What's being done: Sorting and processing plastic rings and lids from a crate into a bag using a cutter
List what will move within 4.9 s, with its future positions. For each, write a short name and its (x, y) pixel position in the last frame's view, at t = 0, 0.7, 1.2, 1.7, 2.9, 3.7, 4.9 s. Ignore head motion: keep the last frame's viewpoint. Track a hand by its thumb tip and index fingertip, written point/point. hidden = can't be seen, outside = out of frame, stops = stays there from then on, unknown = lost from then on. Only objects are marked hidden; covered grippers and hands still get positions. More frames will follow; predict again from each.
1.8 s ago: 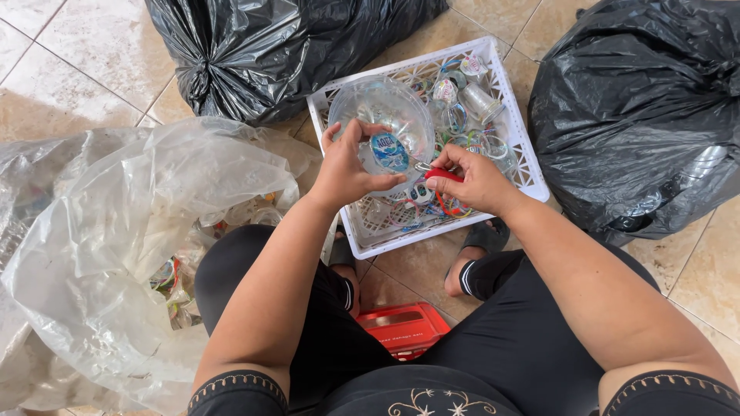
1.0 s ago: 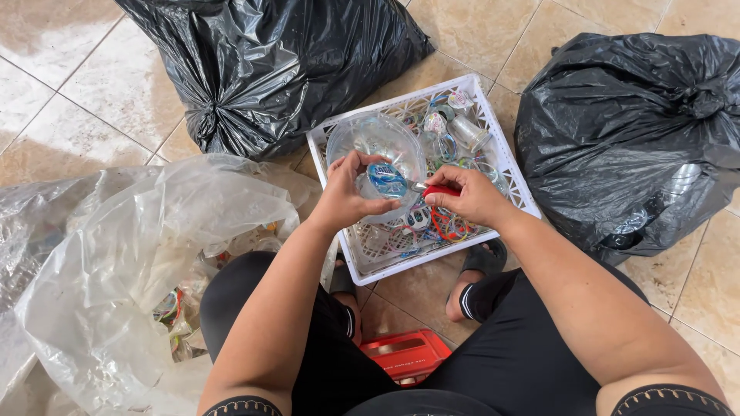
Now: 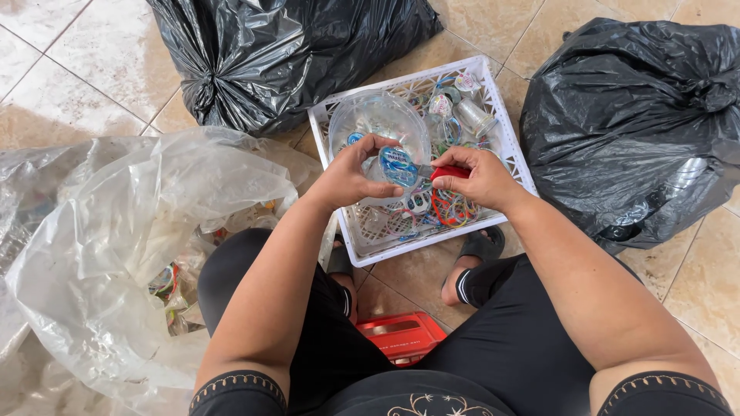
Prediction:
clear plastic cup: (390, 172) (394, 183) (396, 184) (397, 155) (386, 155) (387, 159) (385, 168)
blue Aqua film lid: (398, 166) (402, 179) (405, 181) (420, 151) (402, 153) (401, 156) (398, 169)
left hand: (398, 198)/(394, 147) (395, 209)/(403, 162) (389, 201)/(398, 165) (397, 154)/(394, 136) (402, 177)/(381, 132) (406, 183)/(379, 141) (401, 192)/(386, 149)
right hand: (434, 188)/(434, 168) (433, 192)/(433, 170) (432, 193)/(421, 163) (433, 170)/(432, 146) (426, 185)/(425, 153) (429, 179)/(423, 153) (431, 188)/(421, 162)

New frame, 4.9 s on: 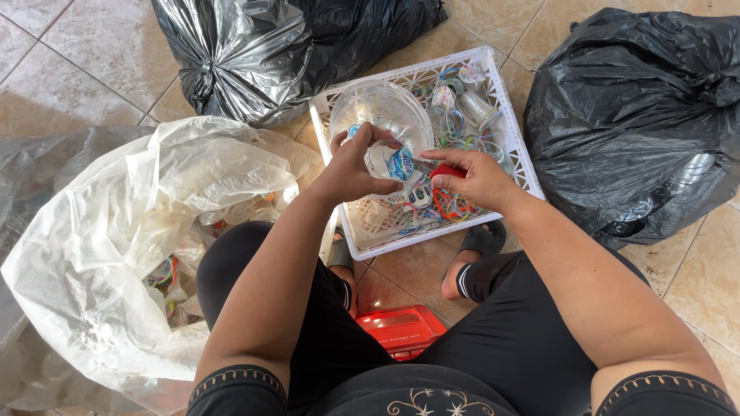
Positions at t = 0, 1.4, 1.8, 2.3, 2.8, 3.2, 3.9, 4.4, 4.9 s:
red utility cutter: (446, 171) (445, 173) (443, 174) (433, 173) (420, 158) (432, 164) (409, 190) (430, 166) (473, 144)
clear plastic cup: (387, 163) (388, 162) (386, 164) (384, 165) (380, 155) (380, 151) (366, 136) (368, 144) (392, 211)
blue Aqua film lid: (400, 164) (402, 162) (403, 165) (414, 136) (398, 147) (406, 119) (422, 177) stops
left hand: (403, 188)/(388, 143) (403, 188)/(383, 144) (403, 190)/(387, 148) (398, 189)/(389, 148) (390, 176)/(379, 142) (392, 173)/(370, 133) (386, 150)/(354, 117) (377, 167)/(354, 126) (388, 231)/(390, 193)
right hand: (433, 184)/(423, 157) (432, 185)/(423, 159) (430, 182)/(416, 158) (429, 177)/(415, 151) (418, 163)/(404, 143) (418, 140)/(411, 121) (405, 200)/(404, 181) (416, 176)/(428, 176) (450, 150)/(459, 154)

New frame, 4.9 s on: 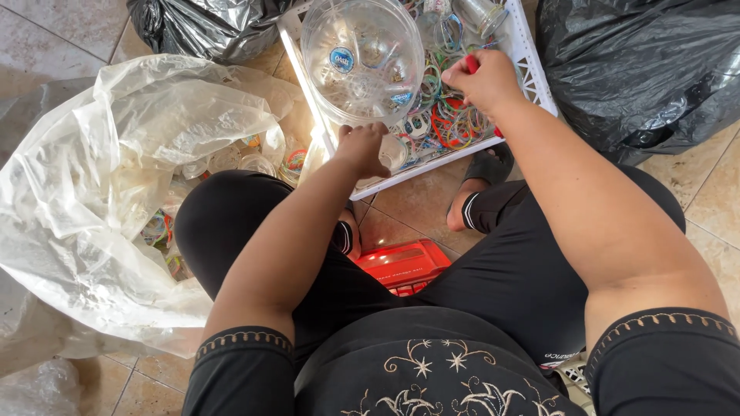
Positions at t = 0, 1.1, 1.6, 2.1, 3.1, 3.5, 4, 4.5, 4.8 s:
red utility cutter: (472, 65) (578, 49) (577, 56) (522, 115) (472, 85) (496, 99) (472, 139) (469, 125) (469, 129)
clear plastic cup: (387, 153) (360, 177) (374, 186) (394, 200) stops
clear plastic cup with blue-green lid: outside outside outside outside (453, 48) (446, 48) (387, 144) (393, 137) (397, 133)
left hand: (385, 176)/(384, 134) (355, 200)/(360, 162) (381, 197)/(382, 158) (383, 173)/(370, 141) (380, 175)/(370, 148) (394, 163)/(377, 128) (401, 149)/(396, 80) (400, 142)/(386, 91) (399, 140)/(381, 93)
right hand: (446, 76)/(456, 79) (553, 6)/(562, 3) (551, 25)/(558, 21) (504, 105)/(503, 99) (461, 85)/(468, 91) (476, 65)/(481, 65) (432, 111)/(438, 102) (423, 115)/(427, 87) (429, 109)/(428, 90)

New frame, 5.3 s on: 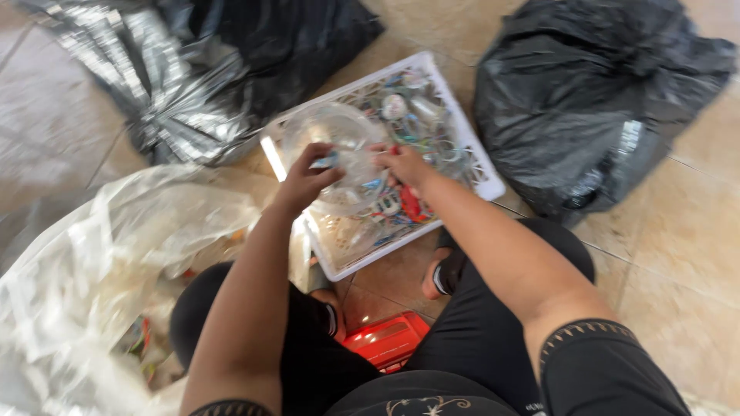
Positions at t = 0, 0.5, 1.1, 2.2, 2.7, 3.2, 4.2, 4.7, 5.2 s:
red utility cutter: (399, 162) (397, 173) (408, 163) (411, 162) (391, 167) (405, 173) (386, 202) (403, 176) (390, 188)
clear plastic cup with blue-green lid: (353, 163) (350, 161) (352, 155) (349, 158) (357, 162) (361, 136) (336, 161) (322, 148) (330, 158)
left hand: (343, 172)/(331, 148) (355, 186)/(340, 146) (359, 168)/(334, 143) (355, 164)/(336, 146) (346, 157)/(329, 147) (344, 171)/(326, 163) (328, 146)/(320, 149) (345, 167)/(301, 129) (342, 179)/(318, 138)
right hand: (375, 160)/(371, 150) (359, 159)/(363, 147) (377, 148)/(381, 147) (373, 153)/(384, 148) (366, 181)/(375, 153) (377, 140)/(389, 150) (351, 173)/(360, 180) (377, 166)/(375, 162) (365, 182)/(365, 180)

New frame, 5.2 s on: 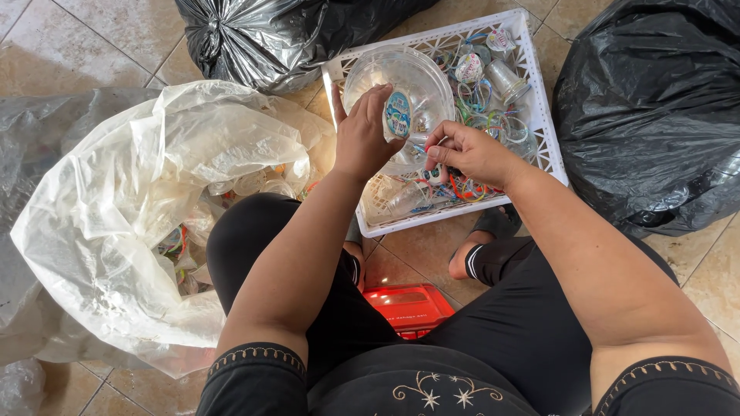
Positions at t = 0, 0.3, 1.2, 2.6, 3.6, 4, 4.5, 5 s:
red utility cutter: (453, 162) (456, 163) (444, 165) (435, 154) (440, 152) stops
left hand: (400, 141)/(387, 91) (398, 142)/(394, 92) (396, 139)/(387, 98) (400, 139)/(382, 100) (409, 150)/(388, 96) stops

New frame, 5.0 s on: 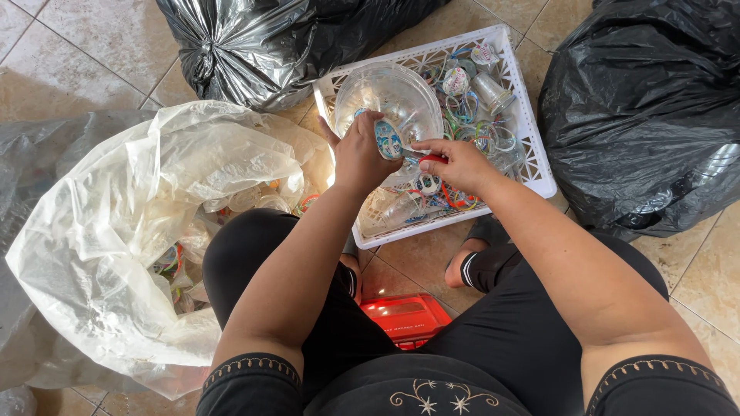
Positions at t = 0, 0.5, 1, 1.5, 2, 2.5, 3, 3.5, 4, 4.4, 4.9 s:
red utility cutter: (431, 158) (431, 157) (433, 156) (429, 157) (427, 160) (425, 151) (421, 151) (416, 158) (418, 155) (418, 151) (425, 142)
left hand: (404, 160)/(379, 117) (403, 158)/(374, 117) (401, 158)/(376, 115) (401, 161)/(381, 118) (400, 164)/(380, 120) (405, 158)/(380, 117) (401, 159)/(378, 117) (402, 161)/(376, 119) (410, 158)/(378, 124) (411, 158)/(379, 124) (413, 164)/(388, 131)
right hand: (421, 166)/(412, 148) (422, 164)/(414, 147) (419, 164)/(412, 147) (417, 166)/(411, 148) (417, 168)/(409, 151) (425, 155)/(410, 141) (423, 154)/(407, 144) (418, 162)/(401, 147) (425, 157)/(406, 145) (426, 156)/(409, 143) (432, 149)/(418, 133)

